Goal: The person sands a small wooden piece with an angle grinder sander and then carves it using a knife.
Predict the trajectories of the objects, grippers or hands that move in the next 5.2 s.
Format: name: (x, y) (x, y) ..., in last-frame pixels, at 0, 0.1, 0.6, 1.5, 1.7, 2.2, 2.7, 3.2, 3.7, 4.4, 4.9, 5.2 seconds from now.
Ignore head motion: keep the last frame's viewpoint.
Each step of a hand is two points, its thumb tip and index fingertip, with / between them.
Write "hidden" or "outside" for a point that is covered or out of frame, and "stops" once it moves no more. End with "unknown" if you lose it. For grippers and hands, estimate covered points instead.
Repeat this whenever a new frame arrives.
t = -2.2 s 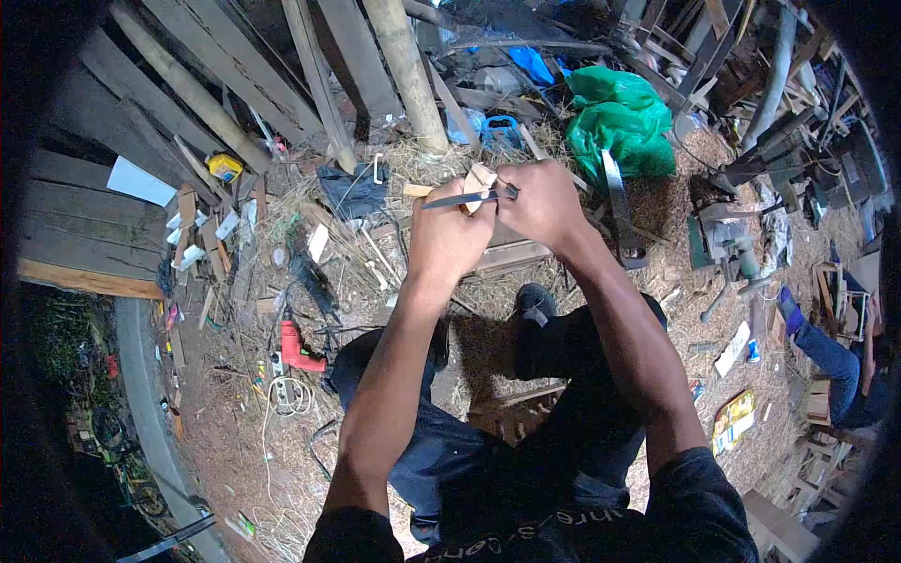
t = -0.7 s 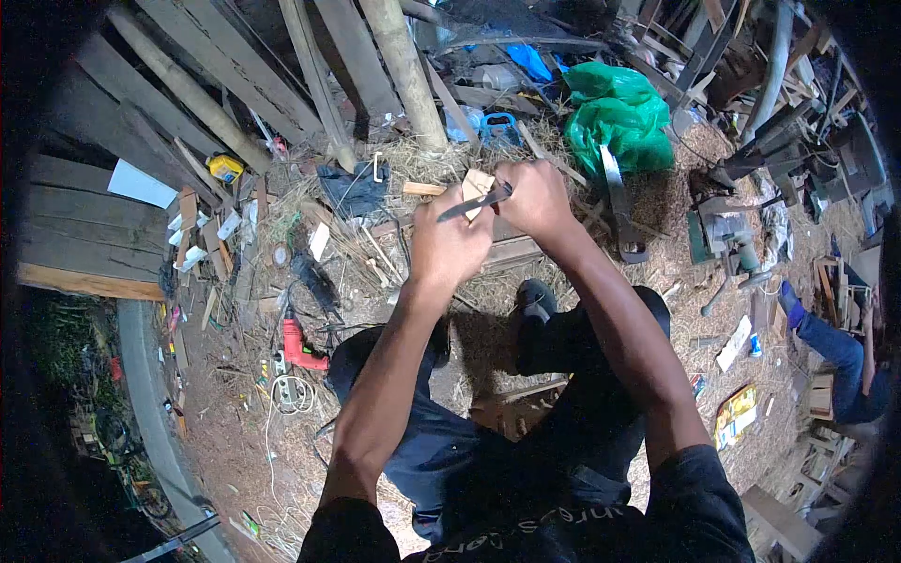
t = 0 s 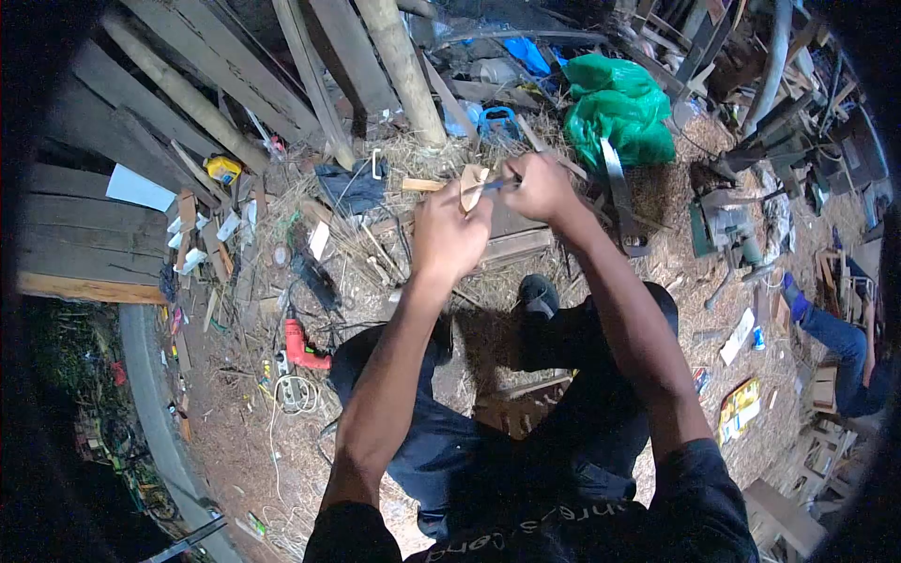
small pale wooden piece: (472, 187) (459, 188) (409, 167) (393, 194) (393, 191) (401, 196) (393, 203) (391, 196) (405, 207) (409, 208) (420, 205) (421, 212)
carving knife with dark handle: (503, 183) (507, 193) (516, 156) (443, 210) (456, 197) (464, 200) (459, 206) (453, 189) (463, 214) (461, 200) (472, 199) (474, 207)
left hand: (479, 194)/(479, 195) (469, 197)/(470, 206) (404, 166)/(432, 175) (401, 209)/(398, 184) (409, 207)/(397, 169) (431, 208)/(413, 150) (428, 217)/(399, 158) (423, 192)/(393, 154) (442, 223)/(429, 161) (436, 207)/(435, 170) (451, 206)/(445, 160) (456, 217)/(447, 156)
right hand: (501, 190)/(510, 182) (491, 218)/(508, 213) (481, 173)/(506, 182) (453, 221)/(461, 214) (465, 208)/(475, 198) (478, 212)/(478, 194) (475, 216)/(472, 197) (468, 199)/(472, 178) (473, 222)/(472, 226) (480, 213)/(480, 193) (487, 211)/(495, 209) (484, 214)/(488, 213)

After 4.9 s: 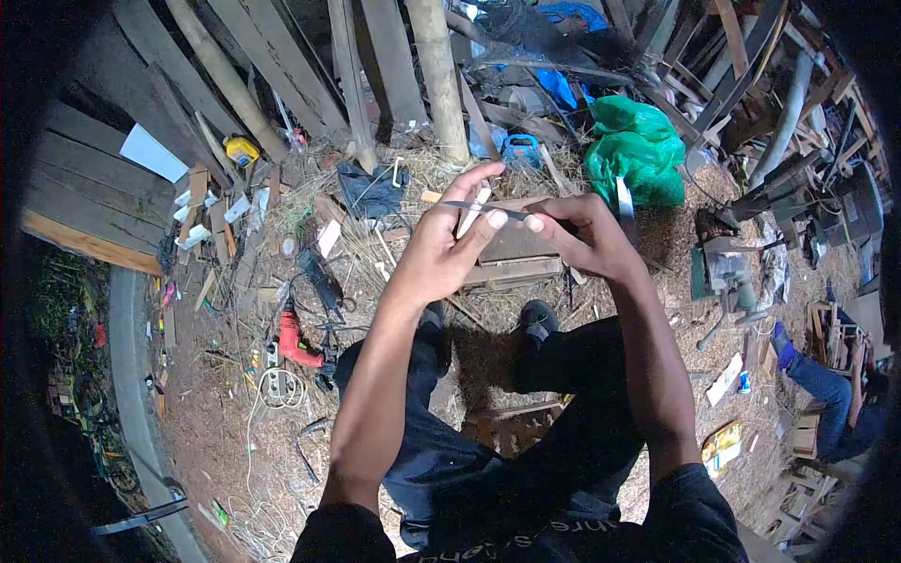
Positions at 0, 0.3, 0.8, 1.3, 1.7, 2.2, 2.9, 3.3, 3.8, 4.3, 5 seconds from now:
small pale wooden piece: (473, 211) (476, 217) (469, 215) (473, 213) (475, 216) (466, 214) (482, 219) (472, 210) (471, 214) (472, 212) (458, 198)
left hand: (504, 216)/(500, 173) (510, 225)/(504, 171) (493, 220)/(491, 180) (502, 217)/(493, 180) (500, 224)/(498, 179) (492, 217)/(486, 193) (512, 219)/(508, 190) (507, 221)/(494, 177) (502, 222)/(499, 190) (506, 214)/(496, 191) (489, 205)/(479, 163)
right hand: (530, 227)/(532, 227) (528, 228)/(528, 229) (522, 227)/(522, 211) (525, 224)/(531, 226) (526, 226)/(523, 228) (520, 226)/(525, 212) (534, 226)/(531, 234) (525, 226)/(527, 224) (521, 227)/(528, 220) (524, 223)/(532, 204) (526, 217)/(513, 214)

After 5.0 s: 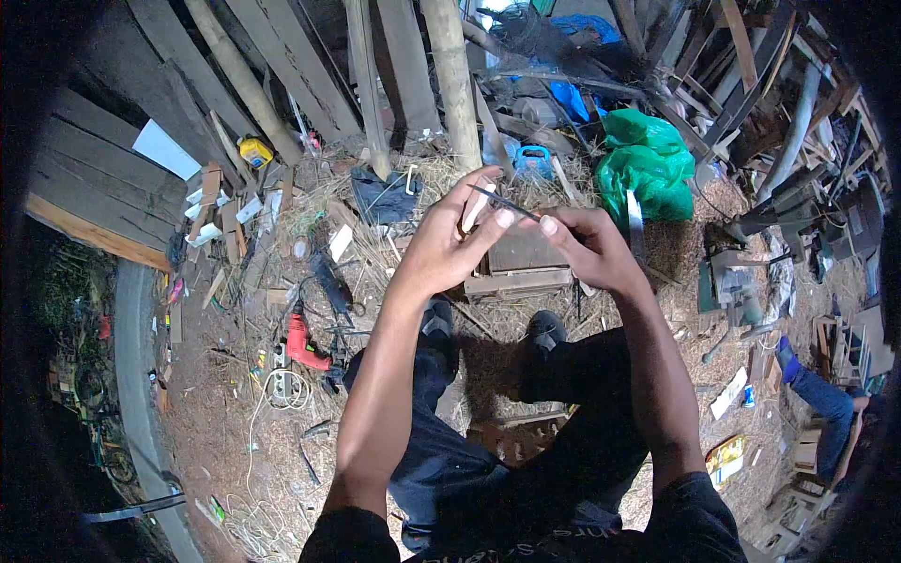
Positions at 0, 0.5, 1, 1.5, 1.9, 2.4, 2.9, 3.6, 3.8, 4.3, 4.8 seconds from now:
small pale wooden piece: (476, 207) (481, 218) (483, 213) (485, 207) (463, 188) (444, 196) (483, 184) (516, 183) (494, 197) (503, 186) (537, 233)
carving knife with dark handle: (529, 214) (523, 225) (523, 217) (527, 210) (581, 163) (529, 177) (576, 172) (606, 173) (583, 161) (592, 175) (611, 166)
left hand: (506, 214)/(497, 173) (507, 225)/(500, 181) (508, 217)/(499, 198) (507, 205)/(495, 194) (450, 182)/(474, 168) (424, 180)/(419, 172) (456, 178)/(449, 169) (472, 173)/(474, 160) (460, 171)/(466, 164) (470, 188)/(454, 193) (514, 228)/(528, 215)
right hand: (541, 227)/(528, 225) (537, 237)/(529, 226) (540, 234)/(543, 213) (539, 224)/(539, 208) (552, 182)/(550, 192) (503, 191)/(503, 201) (540, 195)/(539, 195) (569, 205)/(568, 196) (576, 190)/(562, 188) (553, 208)/(557, 193) (576, 197)/(572, 188)

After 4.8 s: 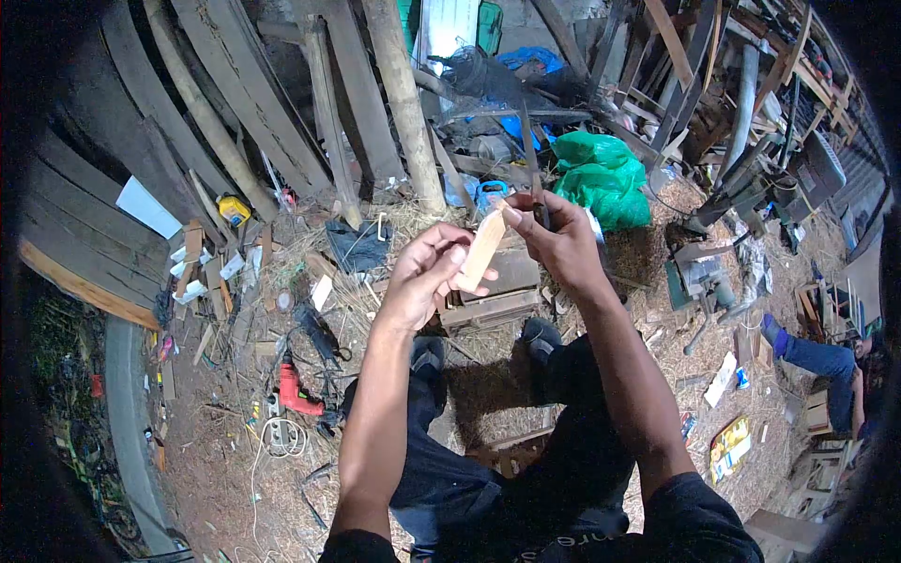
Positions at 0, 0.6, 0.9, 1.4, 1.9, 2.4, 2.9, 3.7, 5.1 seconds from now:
small pale wooden piece: (481, 249) (435, 218) (440, 220) (451, 221) (476, 246) (475, 243) (451, 219) (416, 214) (417, 213)
carving knife with dark handle: (536, 183) (515, 209) (499, 216) (516, 203) (523, 201) (533, 194) (516, 188) (472, 223) (472, 234)
left hand: (460, 246)/(473, 236) (429, 219)/(414, 198) (429, 218)/(417, 206) (423, 218)/(420, 209) (468, 241)/(480, 229) (447, 226)/(481, 225) (446, 232)/(454, 208) (419, 226)/(419, 203) (439, 223)/(426, 195)
right hand: (509, 214)/(507, 208) (497, 231)/(496, 224) (480, 247)/(483, 228) (497, 224)/(494, 218) (507, 221)/(501, 217) (513, 215)/(507, 207) (511, 212)/(506, 195) (490, 249)/(475, 216) (501, 260)/(477, 228)

